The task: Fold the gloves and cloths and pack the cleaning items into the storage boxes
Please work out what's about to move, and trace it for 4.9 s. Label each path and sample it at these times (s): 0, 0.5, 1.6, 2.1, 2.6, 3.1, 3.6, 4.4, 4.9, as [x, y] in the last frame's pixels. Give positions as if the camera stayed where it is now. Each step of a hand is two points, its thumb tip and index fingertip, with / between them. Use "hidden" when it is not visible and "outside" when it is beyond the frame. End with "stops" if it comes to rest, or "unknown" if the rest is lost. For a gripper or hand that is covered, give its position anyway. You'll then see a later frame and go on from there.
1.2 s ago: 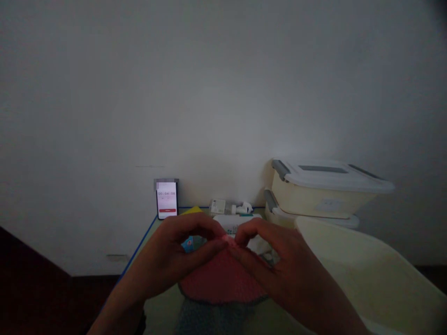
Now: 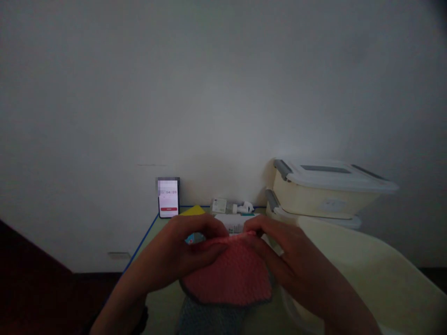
pink cloth with checkered trim: [228, 272] [225, 267] [223, 277] [233, 258] [227, 268] [226, 260] [227, 269] [223, 266] [226, 300]
left hand: [222, 243]/[224, 242] [216, 246]/[224, 245] [227, 249]/[230, 239] [222, 251]/[225, 235] [215, 238]/[219, 235] [216, 233]/[220, 227] [230, 241]/[230, 231] [216, 246]/[223, 233] [231, 270]/[237, 258]
right hand: [245, 238]/[242, 245] [235, 252]/[227, 248] [232, 252]/[233, 263] [246, 245]/[239, 215] [242, 243]/[237, 232] [245, 242]/[242, 233] [236, 240]/[233, 244] [243, 245]/[239, 241] [255, 292]/[240, 265]

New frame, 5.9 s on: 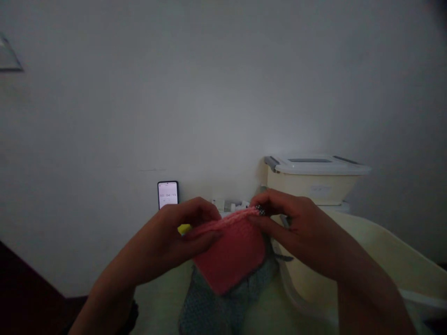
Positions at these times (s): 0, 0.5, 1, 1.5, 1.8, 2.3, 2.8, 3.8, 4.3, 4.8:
pink cloth with checkered trim: [229, 249] [231, 223] [223, 202] [225, 206] [229, 207] [226, 205] [225, 203] [244, 215] [337, 211] [310, 265]
left hand: [217, 234]/[220, 230] [218, 231]/[217, 197] [210, 205]/[205, 181] [215, 214]/[212, 190] [214, 215]/[215, 200] [206, 198]/[208, 201] [208, 201]/[203, 202] [242, 251]/[238, 241] [281, 244]/[316, 227] [276, 255]/[295, 255]
right hand: [249, 220]/[247, 220] [255, 195]/[256, 194] [245, 198]/[256, 158] [239, 221]/[235, 185] [241, 214]/[236, 196] [242, 208]/[242, 205] [235, 211]/[240, 189] [262, 194]/[260, 188] [337, 191]/[329, 190] [307, 251]/[293, 245]

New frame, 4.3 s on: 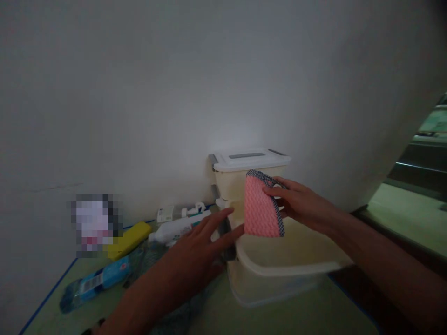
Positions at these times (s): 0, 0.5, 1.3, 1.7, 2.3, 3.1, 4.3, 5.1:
pink cloth with checkered trim: [262, 207] [248, 261] [247, 270] hidden hidden hidden hidden hidden
gray-green cloth: [150, 261] [150, 261] [150, 261] [150, 261] outside [147, 329] outside outside
white glove: hidden hidden hidden hidden hidden [211, 253] [183, 254] [186, 248]
left hand: [215, 252]/[242, 227] [213, 264]/[229, 259] [217, 267]/[231, 253] [200, 269]/[205, 240] [173, 286]/[180, 275] [150, 286]/[154, 298] [147, 280]/[154, 263] [136, 279]/[132, 259]
right hand: [260, 187]/[256, 186] [245, 248]/[235, 245] [250, 242]/[252, 239] [246, 225]/[251, 231] [176, 251]/[176, 254] [187, 266]/[182, 268] [194, 258]/[184, 252] [199, 261]/[189, 238]

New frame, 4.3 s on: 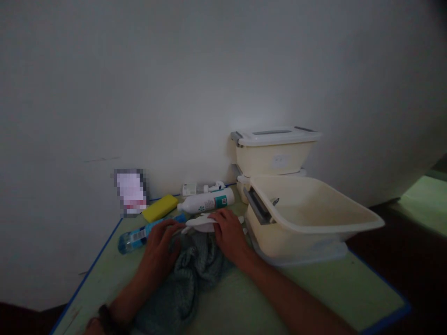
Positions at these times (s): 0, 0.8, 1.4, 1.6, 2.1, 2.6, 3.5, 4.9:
gray-green cloth: [189, 277] [189, 277] [186, 279] [180, 265] [181, 268] [165, 278] [155, 295] [155, 295]
white glove: [204, 226] [208, 220] [208, 230] [215, 219] [215, 225] [201, 254] [187, 248] [192, 249]
white glove: [206, 221] [209, 215] [209, 223] [210, 209] [206, 216] [202, 219] stops
left hand: [178, 237]/[182, 225] [168, 237]/[162, 222] [189, 259]/[195, 249] [165, 237]/[170, 237] [177, 246]/[178, 246] [193, 282]/[188, 241] [162, 233]/[173, 232] [185, 242]/[190, 247]
right hand: [216, 224]/[207, 219] [221, 227]/[211, 207] [220, 229]/[210, 215] [225, 218]/[218, 204] [225, 218]/[219, 206] [208, 246]/[206, 243] [207, 226]/[204, 234] [207, 232]/[206, 235]

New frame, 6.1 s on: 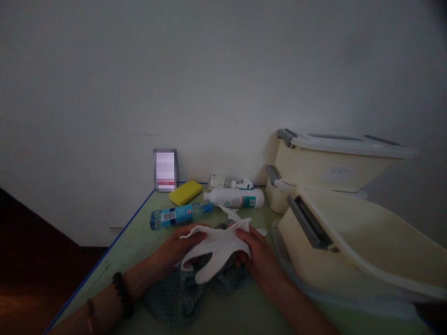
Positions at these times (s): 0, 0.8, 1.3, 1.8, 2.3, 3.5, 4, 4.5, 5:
white glove: [218, 246] [226, 230] [223, 235] [202, 238] stops
white bottle with teal label: [235, 198] [235, 198] [237, 198] [239, 198] [231, 193] [214, 243] [225, 235] [223, 247] [228, 252]
left hand: [209, 234]/[210, 237] [198, 226]/[200, 213] [208, 199]/[216, 190] [214, 201]/[215, 195] [211, 173]/[213, 172] [214, 165]/[223, 173] [242, 182]/[238, 181] [231, 177]/[232, 188] [237, 178]/[237, 197]
right hand: [235, 230]/[232, 229] [246, 231]/[253, 213] [233, 232]/[230, 236] [236, 231]/[230, 226] [240, 228]/[238, 215] [227, 286]/[206, 252] [211, 262]/[214, 237] [231, 267]/[213, 247] [234, 269]/[219, 248]

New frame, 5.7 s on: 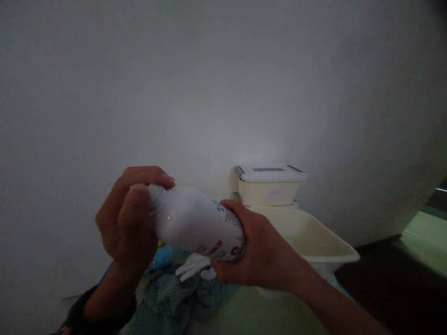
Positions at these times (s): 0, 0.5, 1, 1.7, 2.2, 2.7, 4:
pink cloth with checkered trim: hidden hidden [256, 244] [256, 244] [193, 301] [190, 289] [188, 299]
white bottle with teal label: [199, 223] [293, 187] [314, 194] [235, 233] [234, 235] [234, 239] [221, 282]
open cream storage box: [304, 242] [304, 242] [284, 241] [222, 280] [224, 278] [224, 278] [231, 285]
left hand: [143, 187]/[172, 190] [247, 198]/[236, 193] [242, 219]/[238, 207] [172, 252]/[181, 230] [186, 287]/[188, 298] [198, 252]/[198, 261] [189, 235]/[192, 235]
right hand: [216, 269]/[214, 210] [295, 210]/[300, 179] [306, 218]/[312, 192] [228, 256]/[229, 224] [225, 256]/[229, 229] [225, 256]/[228, 225] [217, 307]/[215, 269]

